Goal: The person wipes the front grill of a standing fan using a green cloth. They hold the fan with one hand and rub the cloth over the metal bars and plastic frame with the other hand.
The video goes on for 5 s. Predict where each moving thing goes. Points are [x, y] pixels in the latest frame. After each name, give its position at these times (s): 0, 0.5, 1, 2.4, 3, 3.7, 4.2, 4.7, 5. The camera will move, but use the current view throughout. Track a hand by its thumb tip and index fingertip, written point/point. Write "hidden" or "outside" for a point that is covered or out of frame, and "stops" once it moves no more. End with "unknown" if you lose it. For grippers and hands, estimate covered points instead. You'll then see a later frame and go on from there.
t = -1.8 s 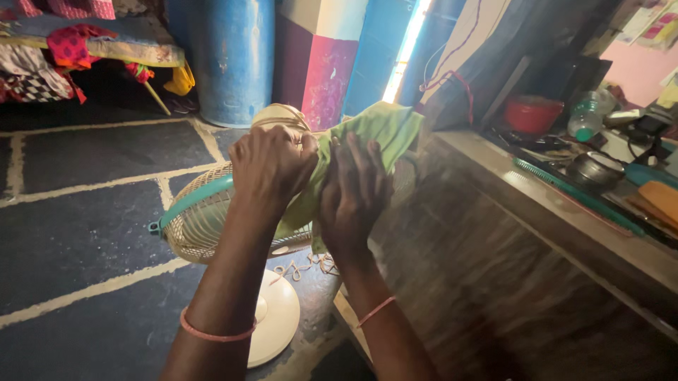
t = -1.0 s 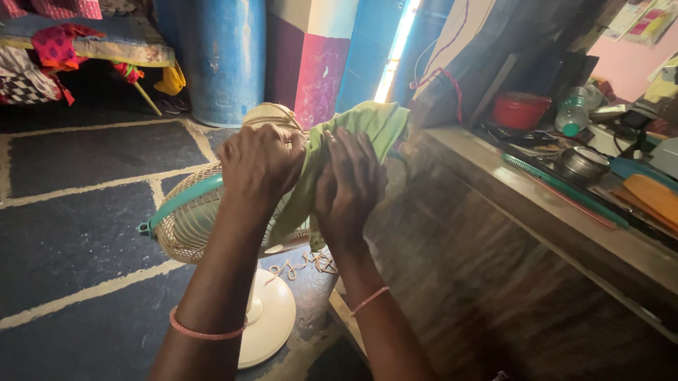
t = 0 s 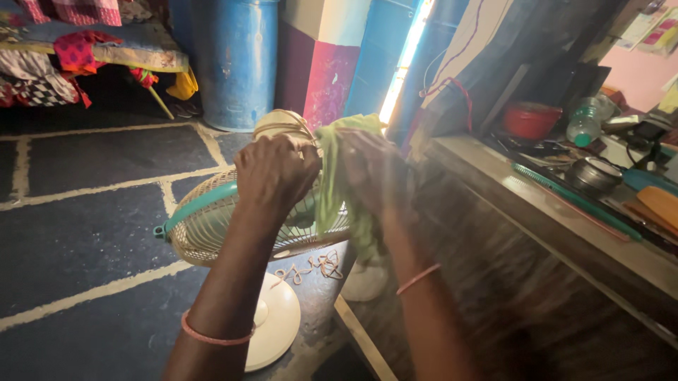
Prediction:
green cloth: [341, 175] [344, 164] [351, 162] [336, 175] [331, 164] [341, 160] [341, 172] [335, 172] [343, 178]
right hand: [349, 147]/[341, 129] [349, 151]/[341, 135] [363, 147]/[359, 137] [326, 143]/[317, 135] [327, 156]/[326, 139] [336, 157]/[336, 144] [341, 131]/[340, 131] [340, 145]/[339, 130] [349, 135]/[346, 128]

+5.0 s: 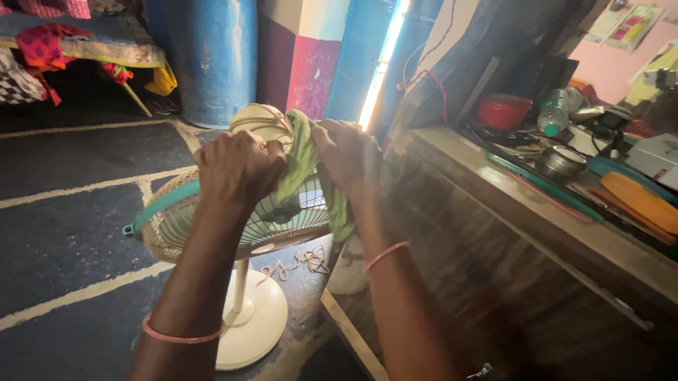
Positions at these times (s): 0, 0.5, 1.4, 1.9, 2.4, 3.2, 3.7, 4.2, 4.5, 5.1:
green cloth: [316, 169] [309, 169] [315, 171] [301, 167] [299, 162] [296, 161] [303, 172] [305, 179] [306, 169] [304, 170]
right hand: [319, 125]/[317, 119] [314, 136]/[312, 125] [299, 125]/[301, 135] [311, 140]/[306, 124] [308, 149]/[305, 132] [304, 154]/[303, 135] [291, 125]/[296, 129] [292, 135]/[294, 128] [296, 123]/[299, 128] [281, 126]/[288, 129]

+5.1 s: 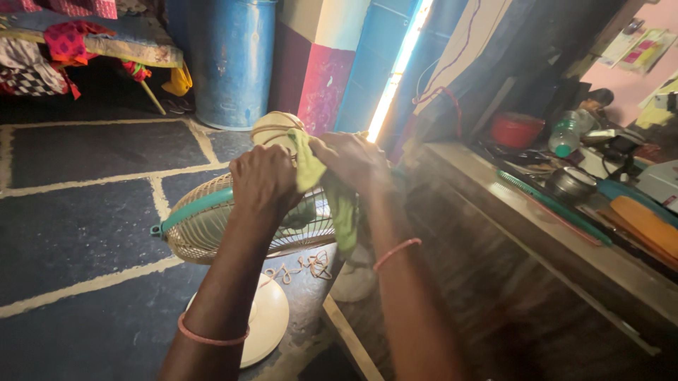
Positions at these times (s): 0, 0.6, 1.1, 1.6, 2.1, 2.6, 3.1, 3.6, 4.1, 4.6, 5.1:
green cloth: [328, 182] [330, 191] [333, 185] [319, 178] [316, 178] [314, 167] [352, 204] [336, 234] [316, 177] [326, 188] [313, 166]
left hand: [306, 160]/[283, 169] [298, 156]/[280, 175] [297, 160]/[276, 178] [314, 172]/[275, 178] [302, 162]/[281, 173] [290, 162]/[274, 175] [292, 155]/[271, 174] [290, 154]/[269, 174] [269, 140]/[264, 160] [316, 179]/[299, 148] [322, 170]/[300, 140]
right hand: [310, 140]/[315, 142] [322, 143]/[317, 143] [306, 148]/[304, 144] [293, 140]/[303, 149] [290, 140]/[310, 146] [319, 150]/[329, 151] [316, 224]/[335, 208] [311, 253]/[321, 236] [311, 185]/[304, 161] [372, 136]/[358, 128] [362, 147]/[360, 144]

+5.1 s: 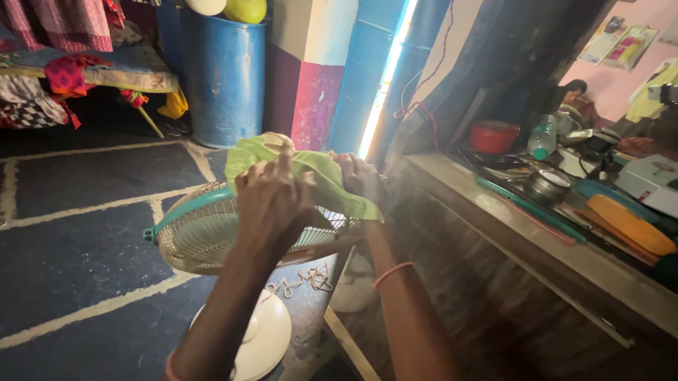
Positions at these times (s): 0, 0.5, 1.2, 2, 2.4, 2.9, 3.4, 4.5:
green cloth: [297, 175] [204, 211] [266, 186] [247, 194] [275, 196] [226, 206] [203, 218] [171, 222]
left hand: [304, 178]/[282, 150] [182, 210]/[180, 192] [281, 186]/[264, 162] [243, 195]/[239, 177] [276, 180]/[270, 162] [267, 236]/[251, 199] [239, 242]/[211, 213] [202, 238]/[178, 209]
right hand: [345, 154]/[343, 151] [352, 160]/[341, 157] [320, 160]/[318, 155] [316, 162]/[318, 151] [323, 160]/[316, 158] stops

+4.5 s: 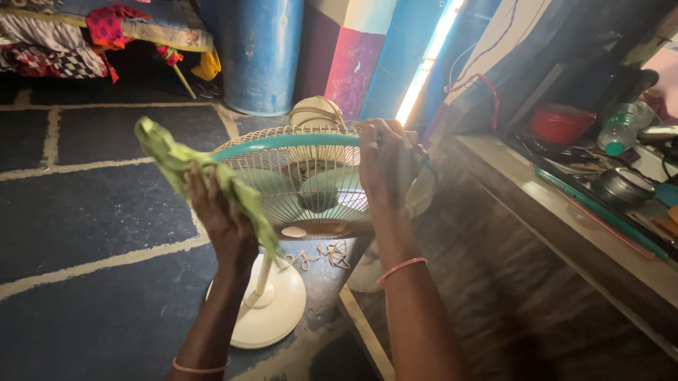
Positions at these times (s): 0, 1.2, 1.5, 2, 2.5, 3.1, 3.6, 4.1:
green cloth: [207, 178] [317, 156] [324, 134] [324, 168] [336, 140] [336, 170] [337, 171] [362, 150]
left hand: [236, 199]/[215, 165] [321, 119]/[320, 130] [320, 130]/[317, 140] [329, 133]/[339, 123] [343, 210]/[355, 175] [329, 171]/[324, 107] [321, 161]/[292, 129] [296, 161]/[284, 117]
right hand: [371, 128]/[362, 126] [373, 129]/[363, 128] [372, 129]/[365, 125] [374, 130]/[366, 128] [373, 139]/[367, 131] [375, 139]/[371, 134] [392, 122]/[386, 104] [312, 157]/[331, 121]

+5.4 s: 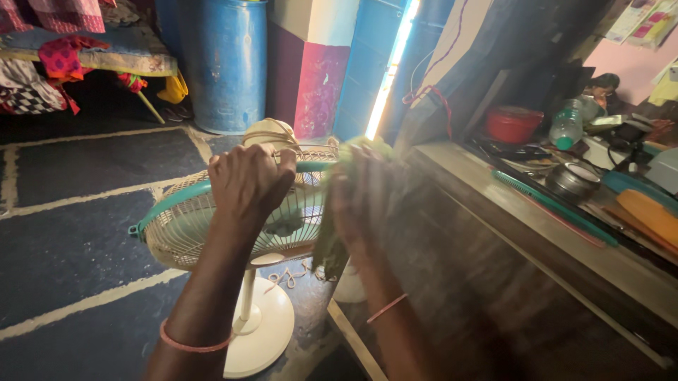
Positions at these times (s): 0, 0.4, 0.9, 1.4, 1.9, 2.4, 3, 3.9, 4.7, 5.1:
green cloth: [344, 196] [350, 199] [346, 190] [362, 194] [352, 193] [294, 262] [303, 252] [381, 224] [350, 203] [340, 190]
left hand: [288, 152]/[267, 172] [275, 158]/[256, 174] [276, 158]/[255, 172] [283, 159]/[269, 161] [276, 154]/[262, 158] [277, 151]/[263, 168] [283, 152]/[266, 167] [267, 155]/[257, 153] [280, 163]/[263, 160] [280, 166]/[262, 164]
right hand: [342, 172]/[354, 150] [344, 178]/[349, 154] [346, 181]/[348, 156] [372, 175]/[376, 156] [315, 206]/[348, 180] [272, 279]/[287, 259] [281, 265]/[299, 241] [387, 184]/[380, 176] [313, 152]/[309, 150] [312, 145]/[303, 149]

